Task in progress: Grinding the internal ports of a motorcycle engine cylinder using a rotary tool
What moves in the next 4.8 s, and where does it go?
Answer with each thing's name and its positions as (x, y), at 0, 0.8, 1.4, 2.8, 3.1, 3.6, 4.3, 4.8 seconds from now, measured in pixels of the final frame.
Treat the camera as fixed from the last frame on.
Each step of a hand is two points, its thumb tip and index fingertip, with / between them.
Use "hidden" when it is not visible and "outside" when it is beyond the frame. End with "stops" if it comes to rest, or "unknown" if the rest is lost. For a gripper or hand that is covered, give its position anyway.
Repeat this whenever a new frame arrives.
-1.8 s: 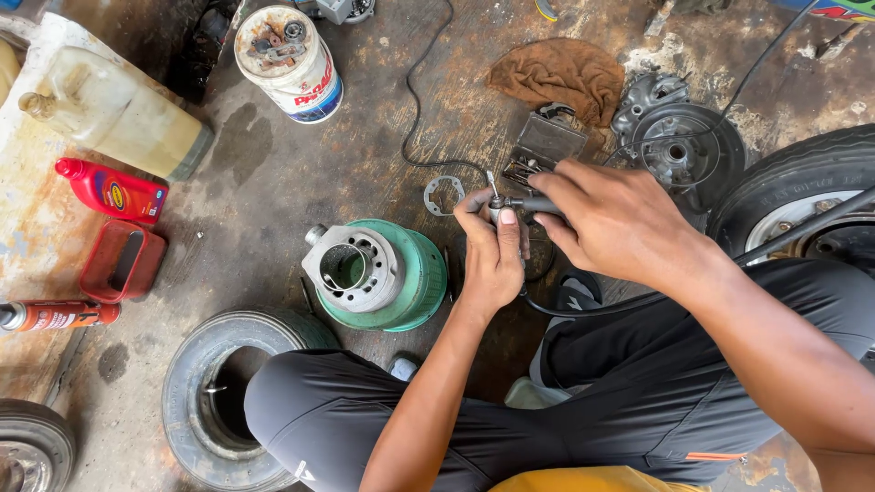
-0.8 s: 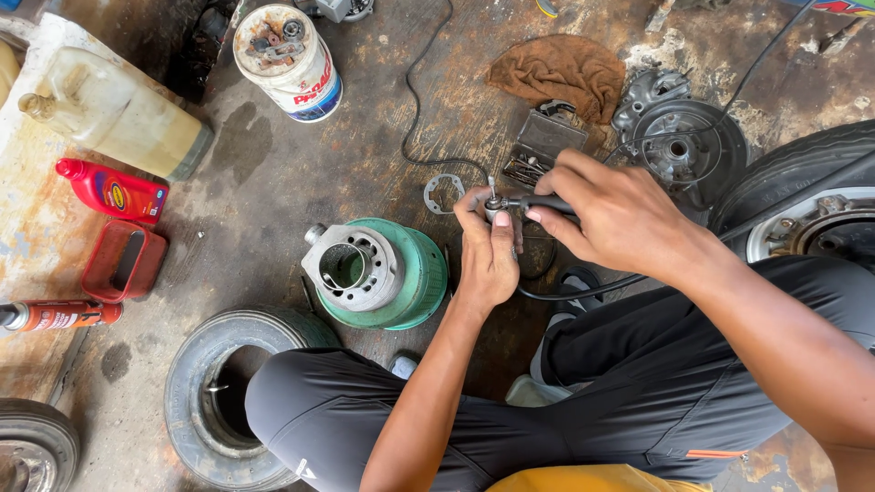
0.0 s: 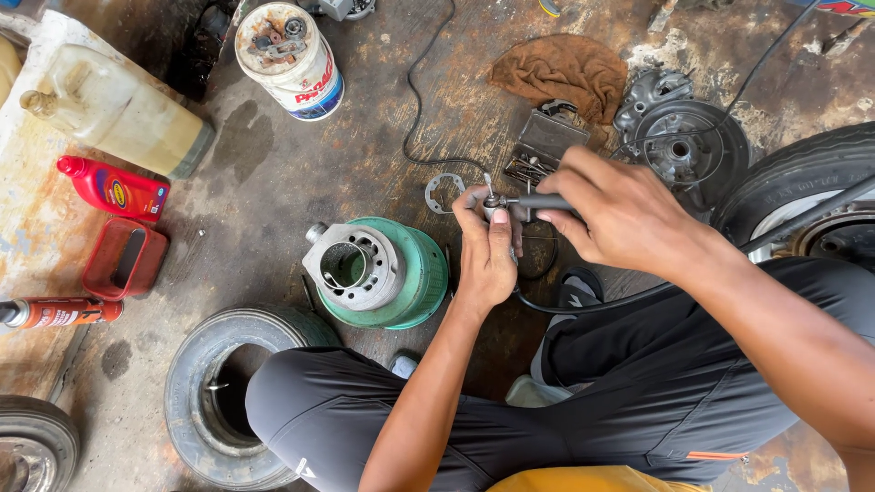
silver rotary tool handpiece: (509, 246) (508, 248) (512, 226) (505, 249) (505, 231) (524, 212) (460, 247) (461, 263)
left hand: (491, 215)/(491, 193) (489, 216)/(491, 199) (499, 217)/(511, 205) (479, 226)/(483, 223) (475, 224)/(478, 221) (475, 206)/(484, 214) (339, 259)/(316, 273) (357, 258)/(333, 268)
right hand: (554, 211)/(551, 190) (543, 201)/(547, 187) (536, 202)/(552, 208) (554, 226)/(568, 223) (542, 180)/(543, 164) (496, 214)/(485, 182) (437, 258)/(420, 236) (446, 275)/(427, 256)

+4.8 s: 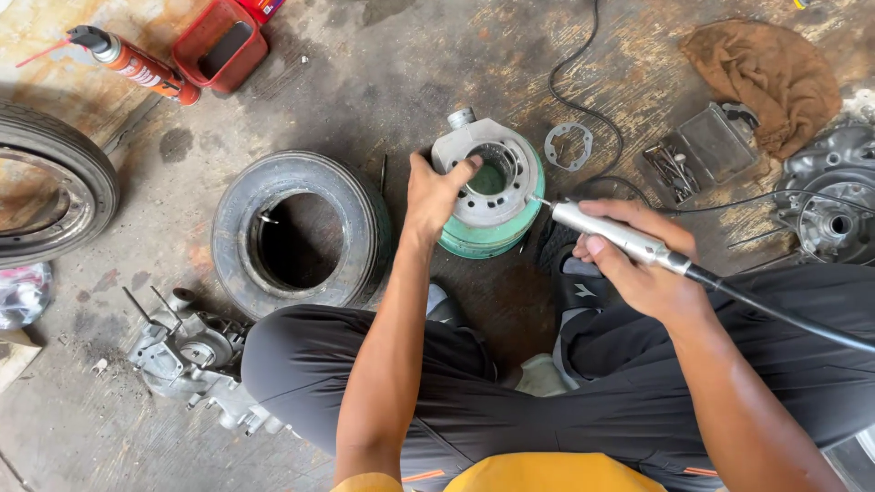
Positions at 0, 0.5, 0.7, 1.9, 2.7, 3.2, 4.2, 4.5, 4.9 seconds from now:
silver rotary tool handpiece: (619, 236) (581, 243) (576, 241) (560, 231) (557, 230) (556, 231) (560, 221) stops
grey aluminium engine cylinder: (484, 169) (480, 143) (482, 144) (478, 142) (475, 142) (475, 142) (473, 145) stops
left hand: (482, 161)/(437, 152) (490, 148)/(432, 123) (497, 153)/(437, 122) (493, 157)/(431, 124) (496, 157)/(432, 123) stops
right hand: (592, 238)/(585, 208) (558, 241)/(557, 216) (552, 239)/(552, 214) (540, 230)/(540, 196) (538, 231)/(537, 196) (538, 233)/(536, 196) (537, 223)/(537, 194) stops

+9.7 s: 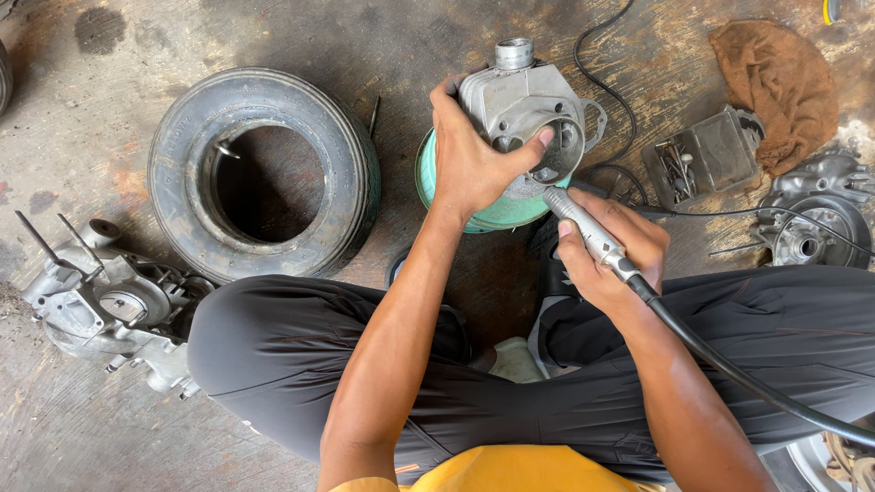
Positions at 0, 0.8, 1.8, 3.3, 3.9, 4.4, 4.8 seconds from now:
silver rotary tool handpiece: (589, 232) (588, 234) (609, 239) (640, 251) (616, 242) (613, 234) (609, 232)
left hand: (542, 137)/(463, 82) (540, 136)/(463, 82) (538, 137)/(462, 80) (519, 137)/(474, 66) (521, 139)/(469, 74) (538, 141)/(456, 89) (544, 138)/(458, 87)
right hand: (567, 226)/(571, 194) (568, 227)/(573, 195) (584, 231)/(593, 200) (609, 241)/(617, 208) (588, 236)/(597, 203) (584, 226)/(595, 194) (581, 225)/(592, 193)

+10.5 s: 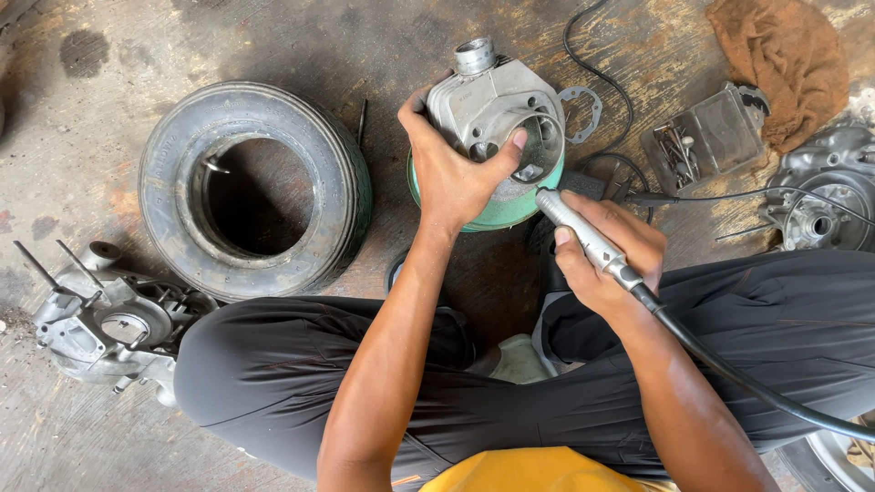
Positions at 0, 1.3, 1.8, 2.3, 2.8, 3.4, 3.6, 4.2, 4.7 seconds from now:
silver rotary tool handpiece: (587, 236) (577, 240) stops

